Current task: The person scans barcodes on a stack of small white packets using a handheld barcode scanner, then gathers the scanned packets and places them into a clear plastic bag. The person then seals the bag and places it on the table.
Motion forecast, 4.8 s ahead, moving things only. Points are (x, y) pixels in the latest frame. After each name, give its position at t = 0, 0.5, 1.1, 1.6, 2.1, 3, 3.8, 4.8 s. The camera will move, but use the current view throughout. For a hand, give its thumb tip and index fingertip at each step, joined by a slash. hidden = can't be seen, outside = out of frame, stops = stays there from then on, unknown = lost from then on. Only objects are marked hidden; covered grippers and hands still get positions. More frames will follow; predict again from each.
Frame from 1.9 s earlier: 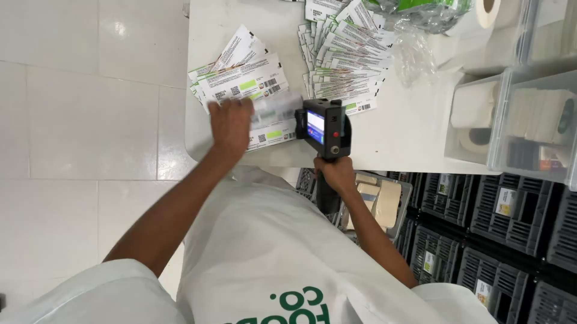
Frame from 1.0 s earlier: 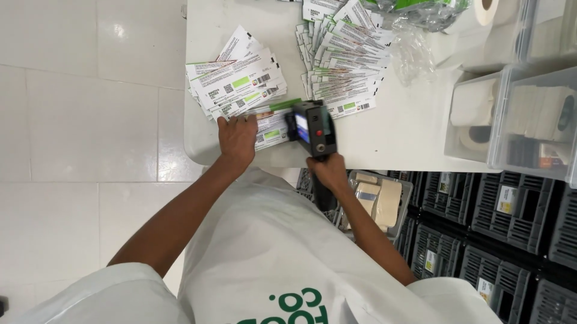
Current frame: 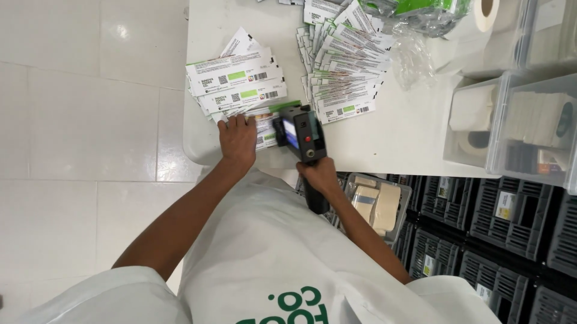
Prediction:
white barcode packet: hidden hidden hidden hidden (260, 139) (251, 92) hidden hidden
left hand: (249, 139)/(249, 128) (245, 134)/(248, 131) (246, 137)/(248, 131) (244, 138)/(246, 131) (245, 137)/(247, 129) (238, 120)/(239, 110) (246, 139)/(249, 138) (245, 134)/(247, 128)

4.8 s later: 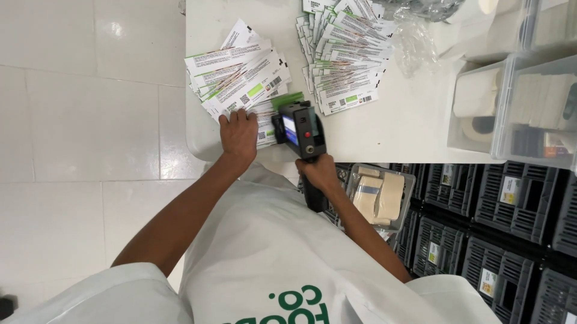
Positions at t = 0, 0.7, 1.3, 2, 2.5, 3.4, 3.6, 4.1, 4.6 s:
black handheld scanner: (300, 131) (320, 127) (305, 130) (345, 133) (351, 133) (320, 131) (321, 131) (339, 128) (298, 136)
loose pile of white packets: (235, 70) (235, 70) (235, 70) (246, 69) (244, 43) (238, 43) stops
white barcode packet: hidden (271, 129) (205, 49) (212, 40) (220, 24) (216, 13) (216, 13) hidden hidden
white barcode packet: hidden hidden hidden hidden hidden (270, 128) (260, 93) (244, 92) hidden
white barcode packet: hidden hidden hidden hidden hidden hidden (267, 129) (271, 117) (243, 84)
left hand: (247, 129)/(248, 123) (248, 128)/(251, 127) (249, 132)/(252, 128) (255, 70)/(224, 8) (248, 76)/(269, 20) (257, 131)/(254, 131) (245, 105)/(244, 95) (251, 125)/(249, 123) (247, 132)/(247, 128)
right hand: (298, 164)/(301, 170) (315, 162)/(318, 164) (303, 163)/(307, 166) (333, 168)/(333, 165) (335, 162)/(338, 155) (315, 163)/(317, 169) (311, 164)/(314, 173) (324, 159)/(328, 159) (296, 170)/(299, 174)

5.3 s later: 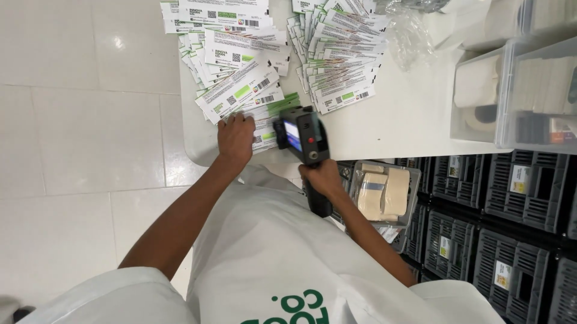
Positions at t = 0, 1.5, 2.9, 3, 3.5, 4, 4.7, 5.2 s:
black handheld scanner: (304, 136) (352, 132) (320, 123) (302, 124) (316, 124) (327, 121) (302, 122) (308, 120)
stack of white and green packets: (264, 127) (279, 123) (261, 130) stops
white barcode packet: hidden hidden (255, 85) (241, 83) hidden hidden hidden hidden
white barcode packet: hidden hidden (262, 122) (262, 122) (255, 88) hidden hidden hidden
white barcode packet: hidden hidden hidden hidden (261, 123) (260, 98) hidden hidden
white barcode packet: hidden hidden hidden hidden hidden hidden (259, 125) (253, 87)
left hand: (249, 137)/(249, 131) (278, 125)/(275, 120) (234, 101)/(233, 89) (250, 123)/(248, 111) (233, 106)/(234, 95) (233, 109)/(233, 103) (245, 118)/(243, 105) (233, 108)/(232, 96)
right hand: (302, 172)/(304, 178) (329, 164)/(336, 156) (310, 158)/(313, 163) (298, 161)/(300, 164) (307, 158)/(309, 167) (314, 157)/(318, 161) (296, 158)/(300, 163) (304, 156)/(307, 161)

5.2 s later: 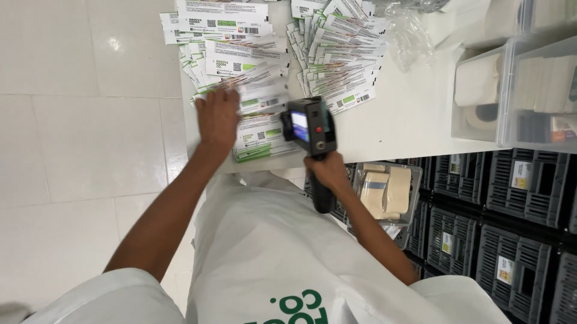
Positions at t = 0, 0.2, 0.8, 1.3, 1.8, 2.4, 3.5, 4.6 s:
black handheld scanner: (310, 127) (297, 131) (302, 129) (298, 130) stops
white barcode packet: (254, 95) (242, 97) hidden hidden hidden hidden hidden hidden
left hand: (234, 117)/(233, 105) (246, 136)/(247, 130) stops
right hand: (307, 163)/(309, 167) (294, 165)/(298, 168) (300, 164)/(303, 167) (295, 165)/(300, 167) stops

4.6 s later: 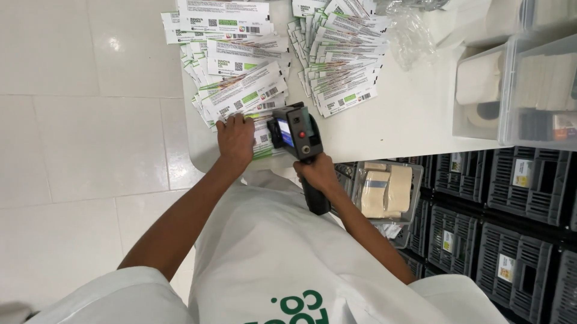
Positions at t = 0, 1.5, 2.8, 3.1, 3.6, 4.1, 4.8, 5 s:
black handheld scanner: (297, 132) (318, 129) (297, 136) (330, 131) (330, 130) (324, 128) (322, 128) (298, 135)
white barcode packet: hidden hidden (264, 139) (265, 113) (250, 102) hidden hidden hidden
white barcode packet: hidden hidden hidden (271, 141) (270, 120) (250, 97) hidden hidden
left hand: (249, 138)/(247, 131) (231, 112)/(232, 101) (251, 141)/(250, 132) (238, 123)/(240, 115) (248, 132)/(249, 130) (249, 137)/(252, 137) (234, 119)/(234, 110) (249, 140)/(251, 139)
right hand: (296, 167)/(300, 169) (310, 164)/(316, 168) (299, 170)/(301, 175) (318, 165)/(322, 170) (319, 164)/(324, 169) (321, 163)/(324, 168) (316, 163)/(320, 167) (301, 168)/(304, 169)

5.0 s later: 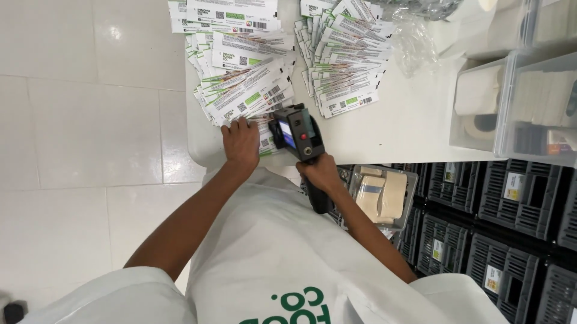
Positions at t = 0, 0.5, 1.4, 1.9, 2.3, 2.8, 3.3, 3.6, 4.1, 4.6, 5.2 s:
black handheld scanner: (298, 134) (299, 136) (326, 131) (330, 132) (334, 137) (295, 135) (310, 133) (312, 133) (305, 136) (298, 137) (303, 136)
white barcode packet: hidden hidden (264, 109) (259, 105) (255, 67) (247, 40) stops
white barcode packet: hidden hidden hidden hidden hidden (260, 139) (250, 96) (243, 95) hidden hidden hidden
left hand: (248, 137)/(251, 136) (247, 136)/(249, 132) (234, 114)/(237, 105) (248, 134)/(248, 131) (238, 93)/(240, 91) (250, 139)/(250, 131) (239, 116)/(239, 103) (248, 139)/(249, 136) (245, 139)/(248, 137) (248, 143)/(247, 134) (244, 137)/(246, 135)
right hand: (299, 167)/(301, 168) (300, 170)/(303, 173) (313, 166)/(316, 174) (317, 165)/(323, 166) (320, 171)/(323, 173) (297, 170)/(299, 174) (306, 169)/(309, 173) (309, 166)/(314, 168) (303, 169)/(309, 169) (298, 172)/(302, 172) (303, 170)/(307, 170)

